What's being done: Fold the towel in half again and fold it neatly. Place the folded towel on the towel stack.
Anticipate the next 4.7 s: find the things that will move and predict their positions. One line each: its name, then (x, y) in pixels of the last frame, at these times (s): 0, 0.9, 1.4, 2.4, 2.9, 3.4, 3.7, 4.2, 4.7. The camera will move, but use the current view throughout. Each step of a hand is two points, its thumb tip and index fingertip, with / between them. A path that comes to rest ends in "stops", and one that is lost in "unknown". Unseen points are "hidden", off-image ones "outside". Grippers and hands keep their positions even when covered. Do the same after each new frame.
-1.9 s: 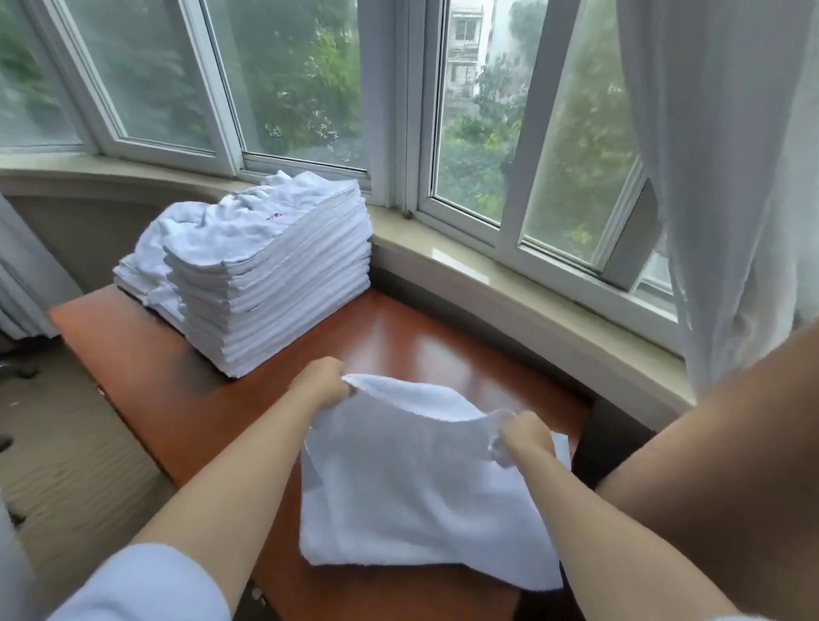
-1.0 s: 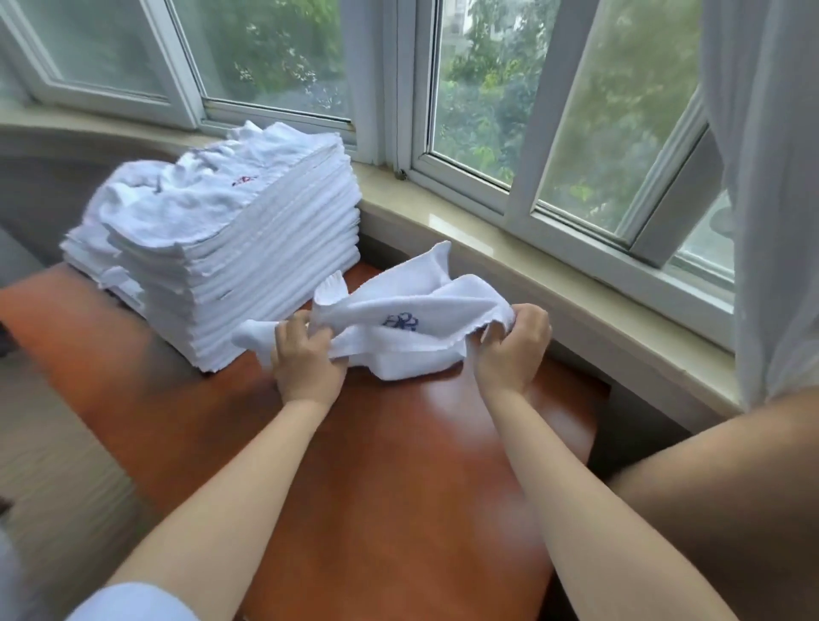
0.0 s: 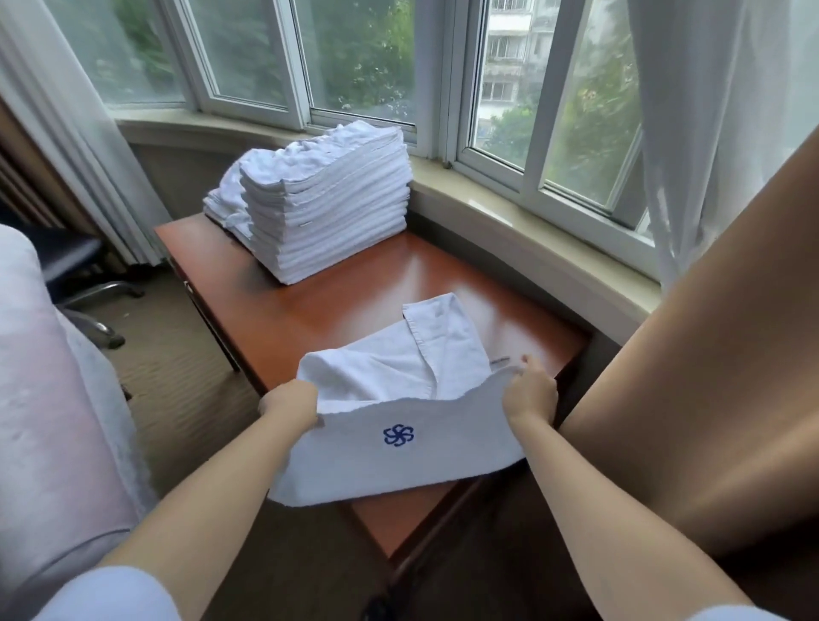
white towel with purple flower logo: (399, 410) (399, 375) (400, 383) (392, 373) (392, 378) (404, 382) (402, 380) (406, 384) (408, 394)
left hand: (321, 421)/(305, 410) (386, 326)/(388, 328) (383, 351)/(367, 340) (337, 327)/(345, 319) (366, 376)/(369, 371) (374, 360)/(375, 358) (371, 337)/(371, 341) (376, 347)/(372, 345) (388, 362)/(384, 364)
right hand: (528, 378)/(522, 364) (411, 285)/(419, 292) (405, 306)/(416, 314) (505, 337)/(499, 343) (468, 359)/(461, 359) (484, 335)/(482, 342) (474, 327)/(469, 333) (450, 325)/(456, 335) (448, 340)/(450, 344)

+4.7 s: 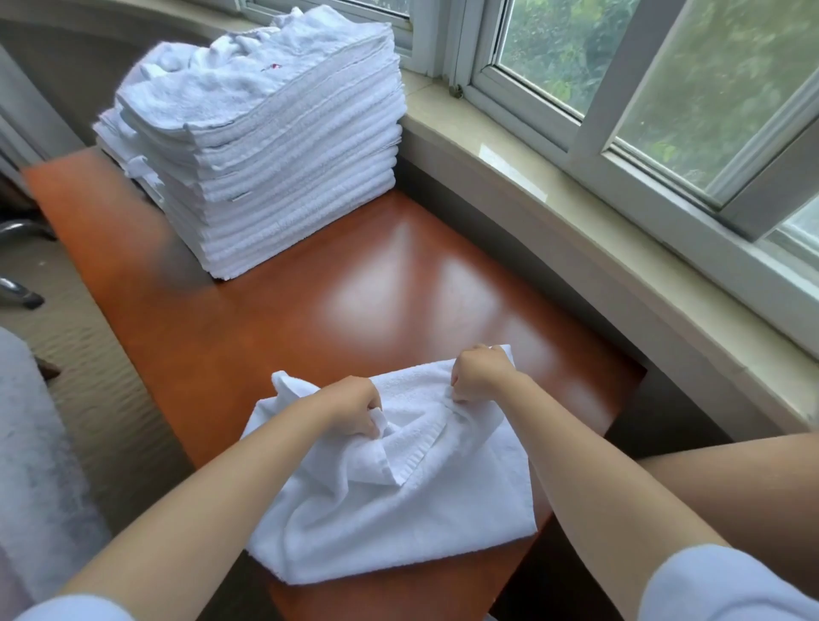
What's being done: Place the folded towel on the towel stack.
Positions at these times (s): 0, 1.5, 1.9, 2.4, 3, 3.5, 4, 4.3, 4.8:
white towel with purple flower logo: (403, 471) (342, 424) (357, 439) (356, 436) (352, 435) (326, 386) (372, 293) (363, 185) (388, 435)
left hand: (374, 428)/(369, 428) (154, 369)/(145, 367) (175, 440)/(177, 439) (167, 439)/(170, 434) (151, 436)/(171, 432) (14, 270)/(25, 242) (106, 140)/(120, 136) (33, 53)/(43, 47) (214, 446)/(215, 438)
right hand: (457, 381)/(460, 386) (508, 395)/(496, 399) (467, 498)/(451, 499) (468, 503)/(471, 490) (485, 478)/(491, 499) (603, 278)/(600, 243) (631, 181)/(648, 158) (665, 137)/(658, 111) (565, 417)/(547, 417)

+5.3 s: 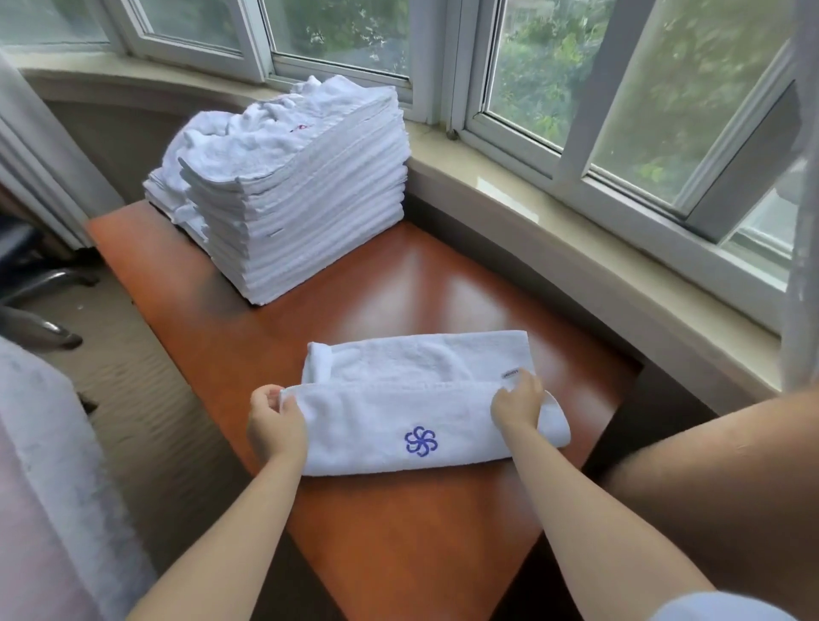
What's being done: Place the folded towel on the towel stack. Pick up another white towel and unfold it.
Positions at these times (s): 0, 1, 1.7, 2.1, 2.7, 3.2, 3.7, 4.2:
white towel with purple flower logo: (420, 405) (423, 391) (420, 389) (416, 391) (400, 395) (403, 394) (402, 395) (401, 363)
left hand: (285, 396)/(282, 388) (313, 347)/(325, 351) (297, 349)/(294, 343) (305, 366)/(298, 361) (347, 448)/(337, 402) (325, 408)/(326, 423) (333, 419)/(337, 426) (265, 330)/(263, 330)
right hand: (516, 393)/(511, 373) (337, 350)/(325, 344) (316, 346)/(320, 340) (326, 363)/(319, 350) (413, 387)/(406, 372) (516, 409)/(536, 384) (511, 408)/(503, 391) (525, 324)/(525, 328)

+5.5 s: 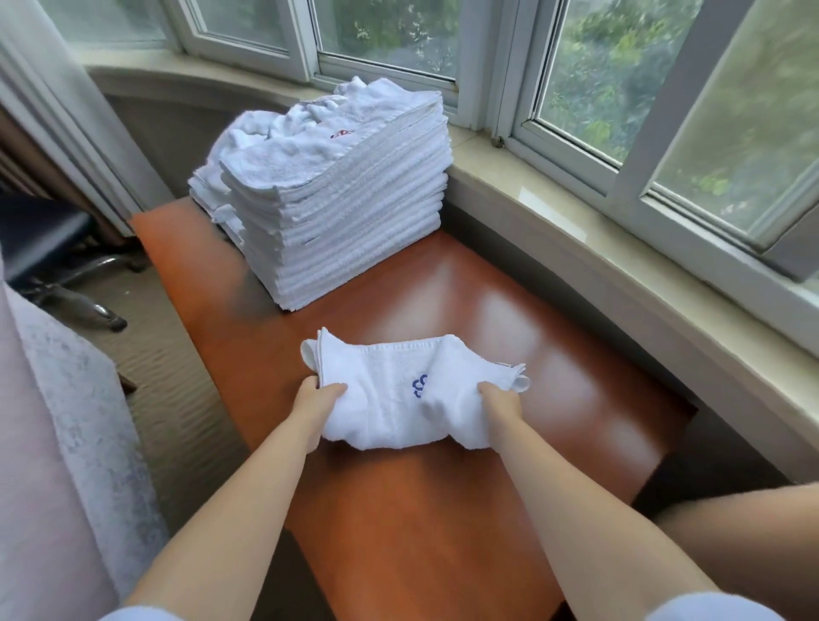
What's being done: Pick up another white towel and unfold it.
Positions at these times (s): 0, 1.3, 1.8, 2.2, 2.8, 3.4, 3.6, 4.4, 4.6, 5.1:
white towel with purple flower logo: (407, 392) (125, 200) (151, 126) (180, 93) (242, 88) (247, 46) (271, 33) (354, 125) (357, 142) (356, 143)
left hand: (342, 384)/(334, 380) (70, 145)/(58, 147) (111, 76)/(94, 71) (152, 43)/(137, 32) (225, 41)/(244, 39) outside outside (380, 72)/(401, 65) (401, 81)/(422, 75) (420, 68)/(433, 70)
right hand: (477, 390)/(485, 386) (140, 137)/(166, 154) (152, 68)/(165, 80) (177, 36)/(193, 48) (240, 52)/(234, 54) (239, 10)/(228, 6) outside (313, 115)/(327, 122) (283, 162)/(291, 176) (265, 173)/(273, 192)

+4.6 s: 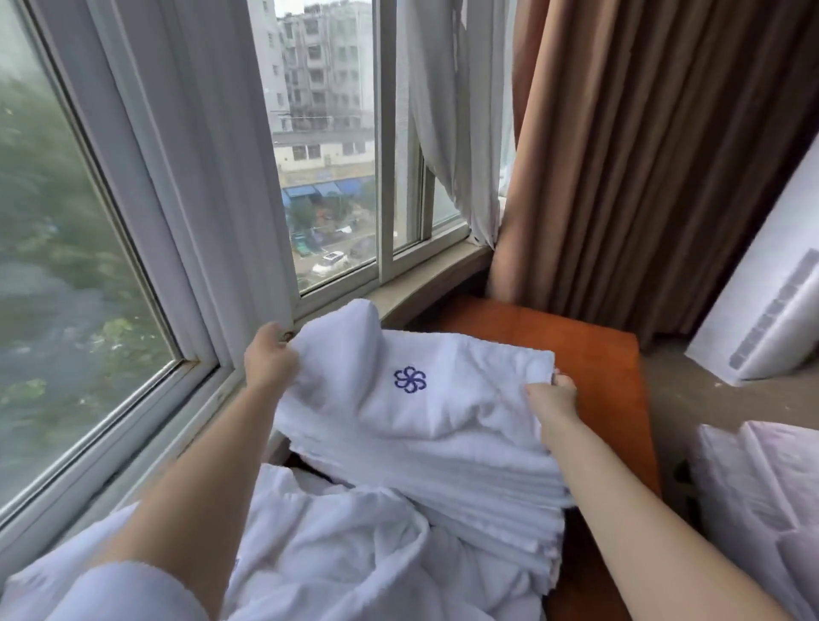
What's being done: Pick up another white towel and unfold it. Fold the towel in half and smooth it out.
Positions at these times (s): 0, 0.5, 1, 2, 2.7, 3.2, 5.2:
white towel with purple flower logo: (412, 382) (419, 377) (420, 389) (429, 393) (427, 382) stops
white towel with purple flower logo: (333, 544) (333, 544) (333, 544) (333, 544) (333, 544) outside (748, 517)
left hand: (284, 356)/(286, 331) (282, 328)/(283, 319) (324, 348)/(331, 346) (413, 395)/(404, 364) (401, 457)/(403, 427) outside/(336, 608) outside/(572, 605)
right hand: (533, 374)/(533, 375) (552, 390)/(558, 384) (534, 410)/(551, 396) (513, 391)/(537, 365) (477, 461)/(476, 431) (474, 602)/(451, 568) (604, 396)/(718, 423)

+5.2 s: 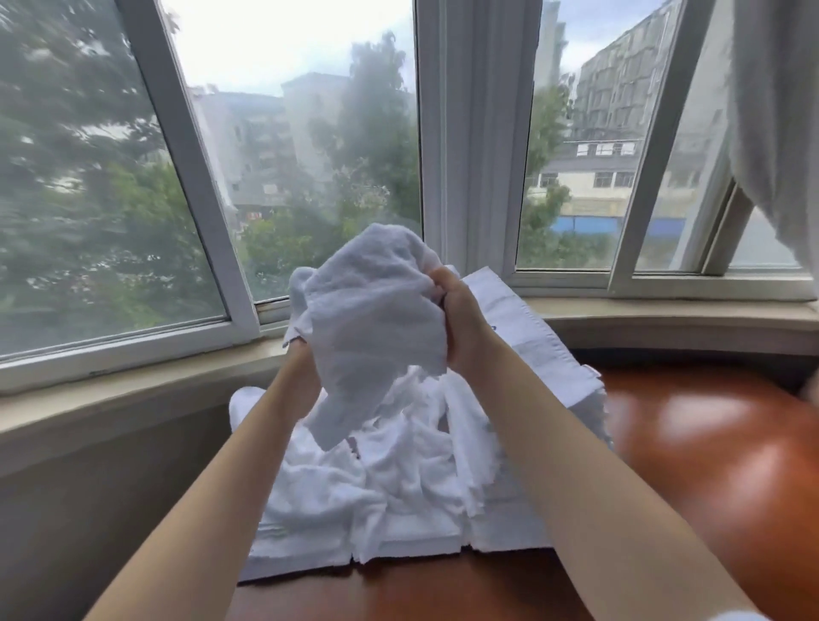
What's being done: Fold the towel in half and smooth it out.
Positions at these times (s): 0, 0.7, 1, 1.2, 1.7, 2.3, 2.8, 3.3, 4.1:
white towel with purple flower logo: (374, 320) (729, 314) outside outside outside (700, 424) (753, 441) outside outside
left hand: (322, 339)/(338, 333) (688, 299)/(616, 257) outside outside (818, 400)/(807, 380) (702, 450)/(670, 434) (793, 525)/(757, 506) outside (792, 526)/(754, 515)
right hand: (421, 285)/(410, 292) outside/(814, 286) outside outside outside (782, 439)/(796, 435) outside outside outside

